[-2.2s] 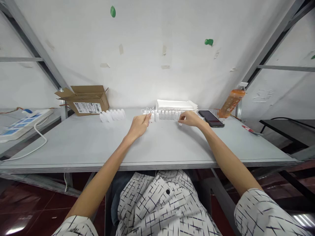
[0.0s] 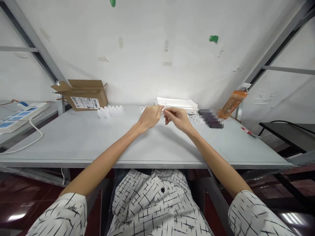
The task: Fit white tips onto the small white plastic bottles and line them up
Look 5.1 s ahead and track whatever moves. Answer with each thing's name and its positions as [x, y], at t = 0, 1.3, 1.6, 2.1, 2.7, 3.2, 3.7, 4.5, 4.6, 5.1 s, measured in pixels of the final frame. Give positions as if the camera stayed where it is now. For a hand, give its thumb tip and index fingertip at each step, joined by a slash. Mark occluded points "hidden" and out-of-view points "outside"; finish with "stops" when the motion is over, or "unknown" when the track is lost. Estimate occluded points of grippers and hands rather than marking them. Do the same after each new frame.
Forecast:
small white plastic bottle: [161, 113] [161, 124] [159, 121] [161, 123] stops
small white bottle tip: [163, 111] [164, 122] [161, 118] [163, 121] stops
left hand: [162, 107]/[159, 116] [163, 115]/[160, 125] [162, 115]/[158, 124] [164, 117]/[161, 125] [163, 116]/[158, 124] [165, 118]/[160, 127] [164, 119]/[159, 127] [165, 117]/[160, 127] stops
right hand: [164, 111]/[163, 117] [161, 120]/[161, 122] [160, 116]/[164, 124] [162, 115]/[169, 125] [162, 121]/[163, 124] [166, 122]/[168, 125] [162, 121]/[169, 129] [163, 123]/[166, 128] [163, 123]/[166, 127] [164, 119]/[169, 127]

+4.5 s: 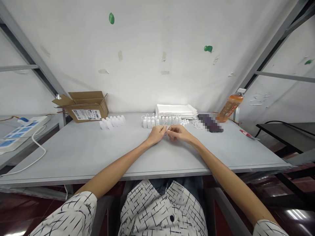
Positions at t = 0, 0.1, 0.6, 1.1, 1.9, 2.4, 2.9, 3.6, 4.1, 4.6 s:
small white bottle tip: [167, 131] [167, 131] [167, 130] [168, 131] [170, 136] [171, 136] [167, 126] stops
right hand: [166, 132]/[169, 136] [166, 132]/[169, 135] [167, 128]/[172, 135] [166, 129]/[174, 135] [173, 121]/[173, 124] [172, 125]/[171, 126] stops

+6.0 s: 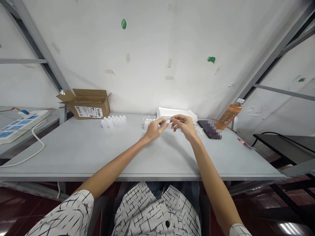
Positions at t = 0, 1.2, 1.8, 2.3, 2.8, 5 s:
small white bottle tip: [169, 121] [163, 121] stops
small white plastic bottle: hidden hidden hidden hidden [120, 116] [153, 136]
left hand: [168, 123]/[167, 125] [147, 110]/[148, 115] [137, 105]/[138, 110] [123, 115]/[122, 116] [125, 115]/[123, 115] [159, 132]/[158, 137]
right hand: [171, 119]/[171, 121] [165, 121]/[164, 123] [165, 121]/[163, 122] [169, 118]/[167, 119] [199, 117]/[197, 118] unknown

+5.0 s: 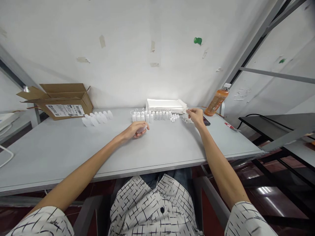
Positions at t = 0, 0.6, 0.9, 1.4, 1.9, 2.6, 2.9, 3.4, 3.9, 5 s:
small white plastic bottle: [142, 130] [142, 130] [141, 130] [149, 130] stops
thin white tethered cap: hidden [189, 110] [187, 109] [156, 122] [152, 125] stops

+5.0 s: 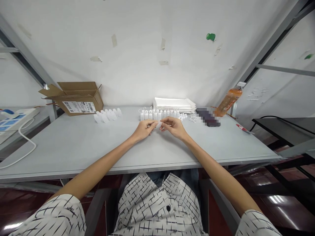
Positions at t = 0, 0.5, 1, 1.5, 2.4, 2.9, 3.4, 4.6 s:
left hand: [159, 123]/[160, 126] [162, 125]/[159, 128] [160, 129]/[158, 130] [157, 129]/[158, 127] [159, 126]/[159, 122] stops

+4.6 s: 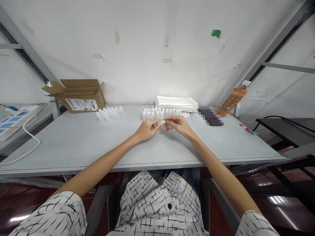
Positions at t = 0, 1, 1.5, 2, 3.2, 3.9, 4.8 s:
thin white tethered cap: [163, 122] [164, 122] [167, 125] [162, 133] [157, 131] hidden hidden
small white bottle tip: hidden hidden hidden [181, 119] [172, 123] [163, 122] [162, 124]
left hand: [161, 126]/[163, 122] [162, 122]/[162, 127] [161, 124]/[162, 127] [164, 129]/[155, 132] [163, 126]/[159, 129] [167, 127]/[166, 127] [163, 128]/[162, 128]
right hand: [165, 122]/[164, 122] [163, 125]/[163, 122] [186, 116]/[184, 117] [184, 120]/[182, 120] [173, 124]/[171, 123] [163, 123]/[163, 122] [162, 125]/[162, 124]

